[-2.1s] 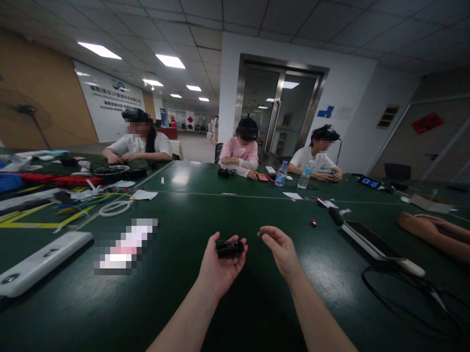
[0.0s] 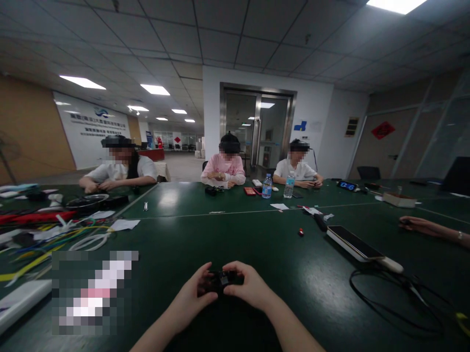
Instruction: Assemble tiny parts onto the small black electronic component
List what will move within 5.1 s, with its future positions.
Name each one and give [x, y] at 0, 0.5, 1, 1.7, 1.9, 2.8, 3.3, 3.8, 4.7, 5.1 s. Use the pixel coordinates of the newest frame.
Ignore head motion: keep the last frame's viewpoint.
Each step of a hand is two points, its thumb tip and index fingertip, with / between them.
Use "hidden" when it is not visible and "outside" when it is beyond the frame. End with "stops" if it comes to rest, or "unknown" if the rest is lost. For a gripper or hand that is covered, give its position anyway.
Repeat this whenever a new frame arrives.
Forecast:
small black electronic component: [222, 281] [221, 286] [220, 288] stops
tiny metallic part: [224, 280] [220, 287] stops
left hand: [214, 293]/[212, 263] [215, 298]/[219, 280] [213, 297]/[218, 277] [209, 300]/[213, 280] [208, 298]/[212, 279] stops
right hand: [225, 293]/[222, 271] [223, 302]/[218, 281] [224, 300]/[219, 281] [223, 298]/[219, 281] [220, 299]/[218, 284] stops

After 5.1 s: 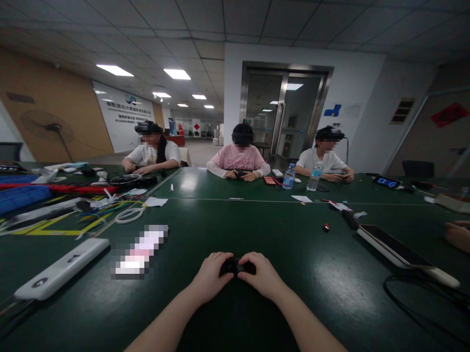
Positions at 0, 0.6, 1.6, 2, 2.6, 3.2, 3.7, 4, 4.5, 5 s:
smartphone with white and red screen: [142, 251] [142, 251] [136, 231] hidden hidden [139, 244] [139, 251] [138, 252] stops
left hand: [230, 275]/[234, 257] [178, 257]/[175, 240] [142, 249]/[110, 237] unknown

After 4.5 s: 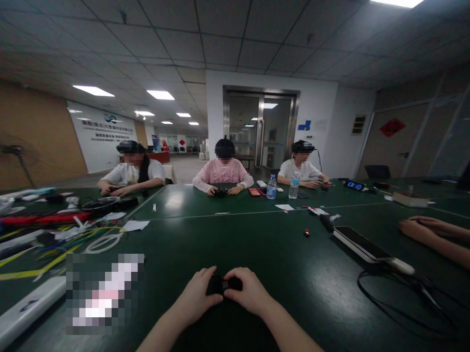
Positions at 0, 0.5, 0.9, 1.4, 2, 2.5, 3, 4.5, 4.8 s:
tiny metallic part: [225, 285] [226, 285] [235, 271] [246, 261] [255, 258] [230, 280] [225, 286] stops
left hand: [218, 299]/[216, 269] [221, 295]/[222, 279] [220, 292]/[220, 275] [220, 294]/[221, 273] [217, 294]/[219, 272] [219, 297]/[222, 275] [220, 295]/[223, 277] stops
right hand: [228, 294]/[225, 281] [228, 292]/[225, 284] [237, 276]/[234, 270] [247, 265]/[243, 257] [252, 262]/[251, 256] [231, 286]/[228, 279] [226, 293]/[221, 284] [232, 296]/[226, 276] [231, 298]/[226, 279]

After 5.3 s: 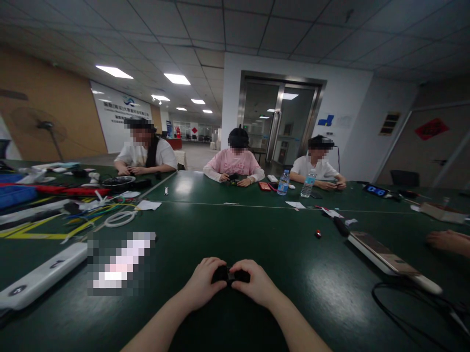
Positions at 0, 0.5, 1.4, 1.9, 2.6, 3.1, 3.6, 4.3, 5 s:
tiny metallic part: [231, 277] [231, 277] [246, 259] [262, 248] [261, 251] [239, 269] [229, 274] stops
right hand: [234, 286]/[229, 272] [232, 287]/[229, 274] [245, 263]/[243, 255] [260, 251]/[259, 245] [258, 256]/[257, 247] [239, 275]/[237, 267] [230, 280]/[227, 273] [235, 283]/[229, 267] [235, 278]/[229, 273]

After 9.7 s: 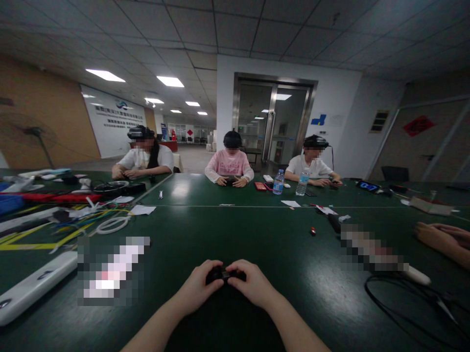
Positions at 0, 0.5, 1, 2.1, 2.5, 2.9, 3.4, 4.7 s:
tiny metallic part: [225, 276] [225, 275] [225, 275] [225, 275] [225, 277] [225, 277] [226, 278] [254, 251]
right hand: [231, 281]/[225, 272] [231, 281]/[225, 272] [230, 282]/[225, 271] [230, 282]/[225, 273] [229, 284]/[224, 274] [227, 284]/[223, 275] [226, 286]/[223, 277] [253, 256]/[250, 247]

